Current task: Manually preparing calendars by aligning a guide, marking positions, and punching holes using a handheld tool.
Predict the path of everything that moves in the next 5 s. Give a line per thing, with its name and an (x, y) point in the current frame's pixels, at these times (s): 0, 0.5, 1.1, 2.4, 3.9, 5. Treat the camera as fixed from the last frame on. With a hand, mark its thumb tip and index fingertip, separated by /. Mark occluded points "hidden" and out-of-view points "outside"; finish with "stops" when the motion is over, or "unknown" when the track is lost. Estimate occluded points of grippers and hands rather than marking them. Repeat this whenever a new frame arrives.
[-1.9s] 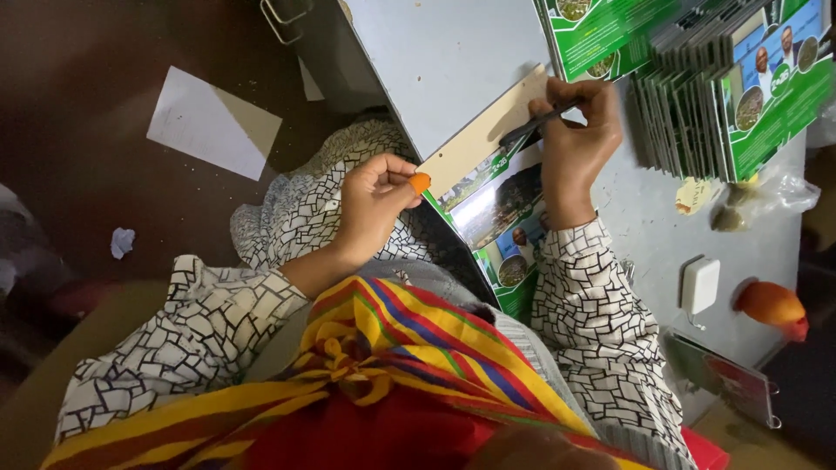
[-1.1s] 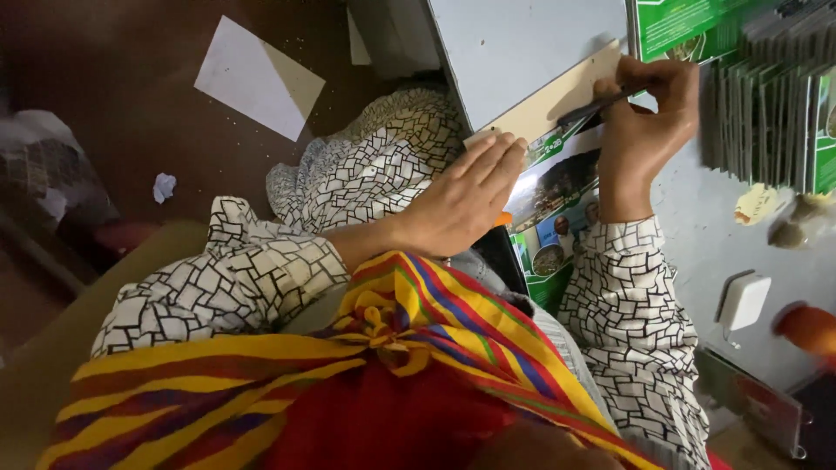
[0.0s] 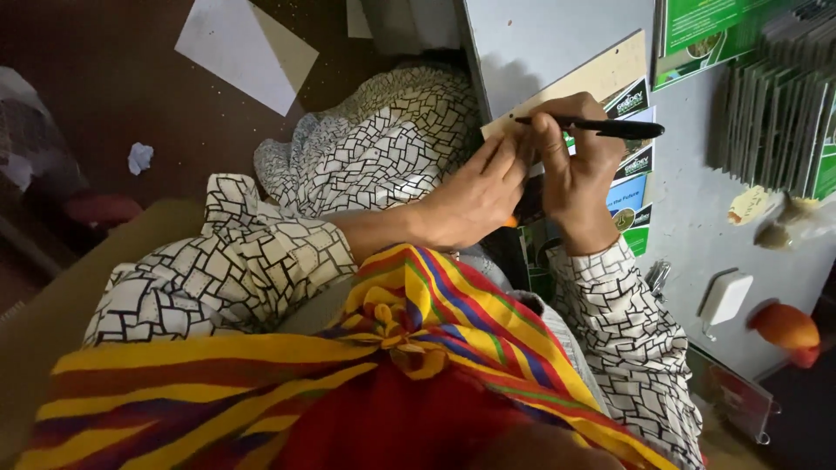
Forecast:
tan cardboard guide strip: (575, 89) (581, 86) (587, 78) (525, 93) (507, 105) (508, 64)
black pen: (590, 127) (584, 127) (579, 118) (663, 99) (654, 50) (725, 155)
left hand: (519, 184)/(521, 160) (520, 183)/(523, 164) (509, 199)/(521, 163) (571, 152)/(576, 107) (566, 154)/(574, 120) (480, 99)/(479, 72)
right hand: (530, 118)/(528, 108) (531, 117)/(529, 110) (524, 113)/(529, 110) (658, 77)/(651, 61) (642, 56)/(637, 57) (772, 126)/(762, 106)

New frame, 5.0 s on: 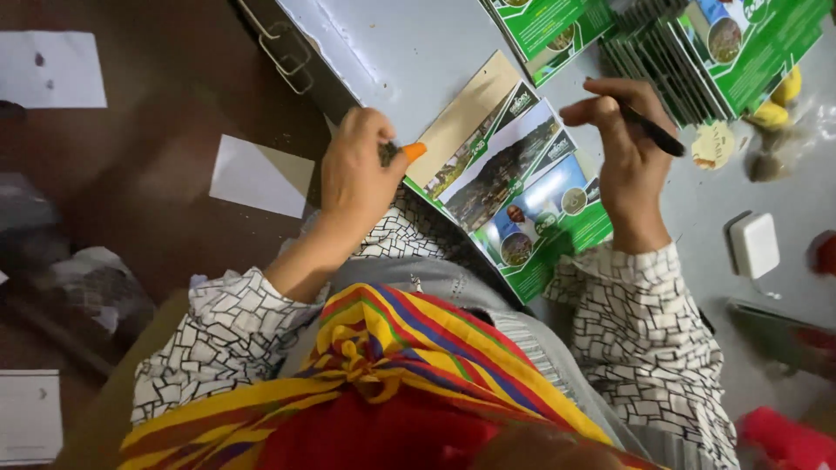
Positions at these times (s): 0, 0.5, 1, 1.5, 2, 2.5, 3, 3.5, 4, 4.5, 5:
tan cardboard guide strip: (457, 120) (453, 110) (390, 62) (430, 75) (418, 62) stops
black pen: (643, 124) (662, 228) (662, 214) (651, 206) (641, 194) stops
calendar pages with tree photo: (478, 146) (478, 146) (478, 146) (478, 146) (478, 146) (478, 146) (478, 146) (474, 119) (485, 118) (554, 119) (518, 129)
left hand: (403, 153)/(388, 136) (393, 153)/(394, 142) (327, 103)/(329, 89) (356, 121)/(353, 97) (373, 142)/(364, 112) (375, 155)/(383, 118) (363, 160)/(366, 147) (396, 153)/(399, 136) (386, 140)/(386, 119) (432, 164)/(424, 129) (450, 112)/(460, 82)
right hand: (598, 96)/(593, 84) (627, 200)/(617, 189) (648, 230)/(660, 240) (654, 227)/(664, 233) (704, 334)/(728, 331) (695, 334)/(744, 343) (536, 268)/(552, 245) (427, 226)/(430, 172) (440, 231)/(448, 187) (514, 148)/(536, 131) (489, 134)/(513, 115)

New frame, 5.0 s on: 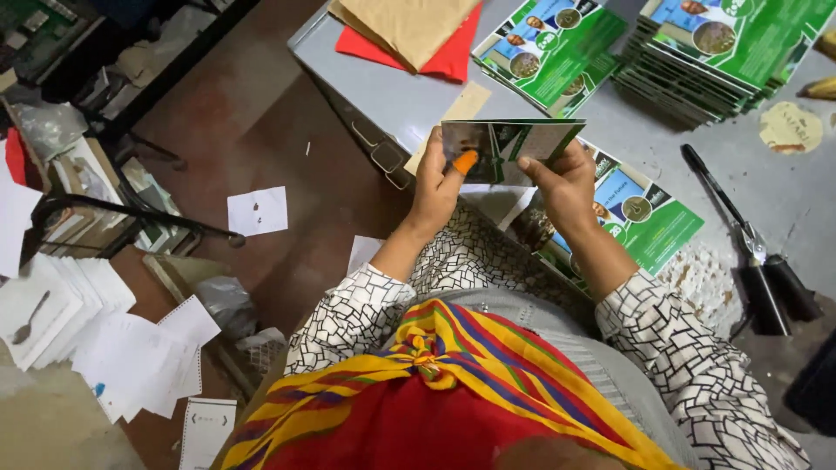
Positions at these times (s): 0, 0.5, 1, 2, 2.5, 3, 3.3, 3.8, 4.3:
black-handled hole punch: (767, 281) (767, 281) (767, 281) (767, 281) (767, 281) (767, 281) (789, 282) (835, 300) (490, 254)
calendar pages with tree photo: (507, 149) (499, 148) (485, 128) (501, 167) (494, 185) (486, 201) (464, 182) (452, 177) (426, 155)
left hand: (471, 154)/(470, 131) (469, 170)/(462, 144) (465, 150)/(421, 141) (455, 193)/(447, 161) (462, 234)/(464, 229) (481, 251)/(485, 236) (461, 237)/(464, 220) (451, 231)/(451, 204) (404, 211)/(408, 219)
right hand: (513, 163)/(528, 144) (502, 175)/(515, 158) (511, 182)/(524, 168) (532, 171)/(539, 160) (536, 188)/(533, 161) (612, 193)/(623, 174) (767, 305)/outside (816, 323)/outside (487, 279)/(484, 257)

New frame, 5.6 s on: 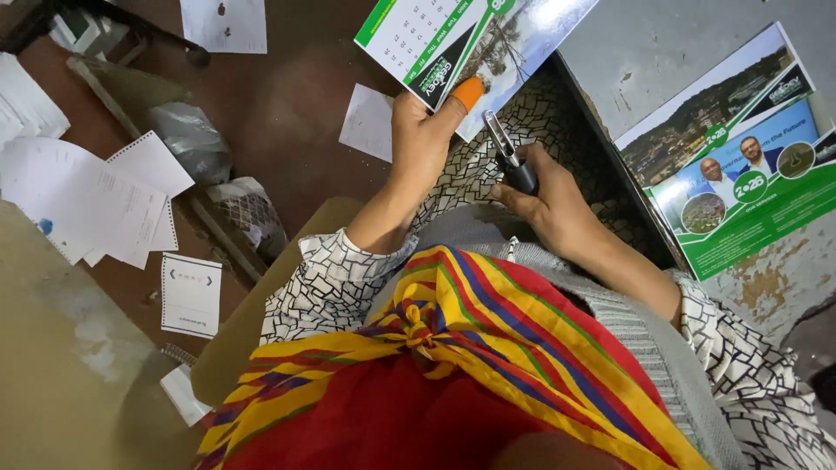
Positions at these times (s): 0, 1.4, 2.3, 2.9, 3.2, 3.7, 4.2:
black-handled hole punch: (511, 158) (507, 161) (591, 139) (669, 115) (653, 123) (586, 144) (519, 170)
calendar pages with tree photo: (481, 33) (475, 33) (469, 15) (540, 59) (523, 58) (423, 52) (423, 65)
left hand: (470, 98)/(473, 91) (467, 103)/(472, 93) (439, 90)/(441, 73) (433, 146)/(465, 93) (533, 170)/(534, 110) (497, 140)/(490, 121) (488, 137)/(489, 112)
right hand: (499, 192)/(511, 170) (499, 192)/(511, 174) (545, 173)/(571, 133) (624, 164)/(624, 111) (603, 171)/(604, 117) (538, 186)/(557, 162) (508, 210)/(518, 182)

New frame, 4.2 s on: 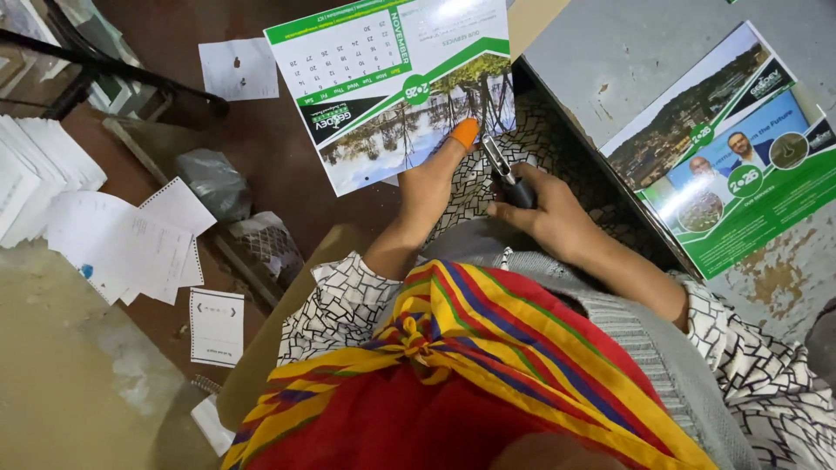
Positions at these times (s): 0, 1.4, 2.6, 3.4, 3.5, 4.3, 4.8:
black-handled hole punch: (507, 178) (504, 176) (666, 214) (701, 225) (696, 226) (685, 232) (691, 234)
calendar pages with tree photo: (398, 89) (402, 92) (524, 34) (564, 20) (563, 22) (584, 36) (584, 36)
calendar pages with hillside photo: (690, 111) (690, 111) (690, 111) (690, 111) (690, 111) (659, 138) (661, 134)
left hand: (466, 147)/(465, 125) (473, 147)/(471, 127) (528, 116)/(522, 98) (478, 35)/(479, 13) (476, 32)/outside (670, 82)/(743, 53) (667, 78)/(707, 66)
right hand: (494, 214)/(501, 188) (491, 214)/(495, 195) (598, 239)/(624, 192) (650, 245)/(670, 211) (650, 246)/(682, 211) (651, 253)/(697, 229) (650, 251)/(694, 229)

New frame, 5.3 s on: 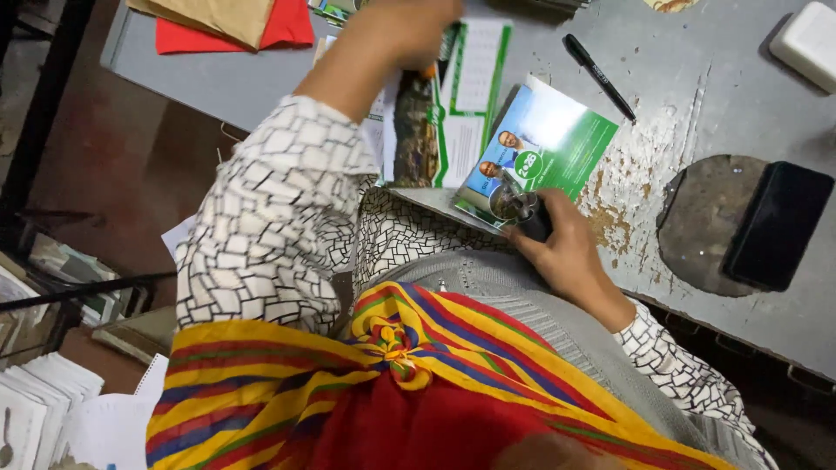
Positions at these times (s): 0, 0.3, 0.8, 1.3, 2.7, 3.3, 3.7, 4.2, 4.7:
black-handled hole punch: (525, 211) (618, 177) (633, 198) (633, 198) (570, 161) (354, 243) (354, 241) stops
calendar pages with hillside photo: (444, 107) (429, 76) (482, 146) (490, 155) (268, 192) (231, 202) (234, 200) (237, 206) (232, 213)
left hand: (419, 58)/(447, 30) (374, 72)/outside (447, 161)/(429, 134) (447, 171)/(440, 138) (320, 234)/(314, 222) (304, 231)/(295, 220) stops
right hand: (509, 234)/(531, 199) (593, 198)/(641, 170) (529, 150)/(554, 136) (523, 161)/(543, 141) (567, 181)/(568, 144) (363, 267)/(366, 250) (362, 267)/(367, 249) (363, 257)/(371, 238) (363, 256)/(370, 238)

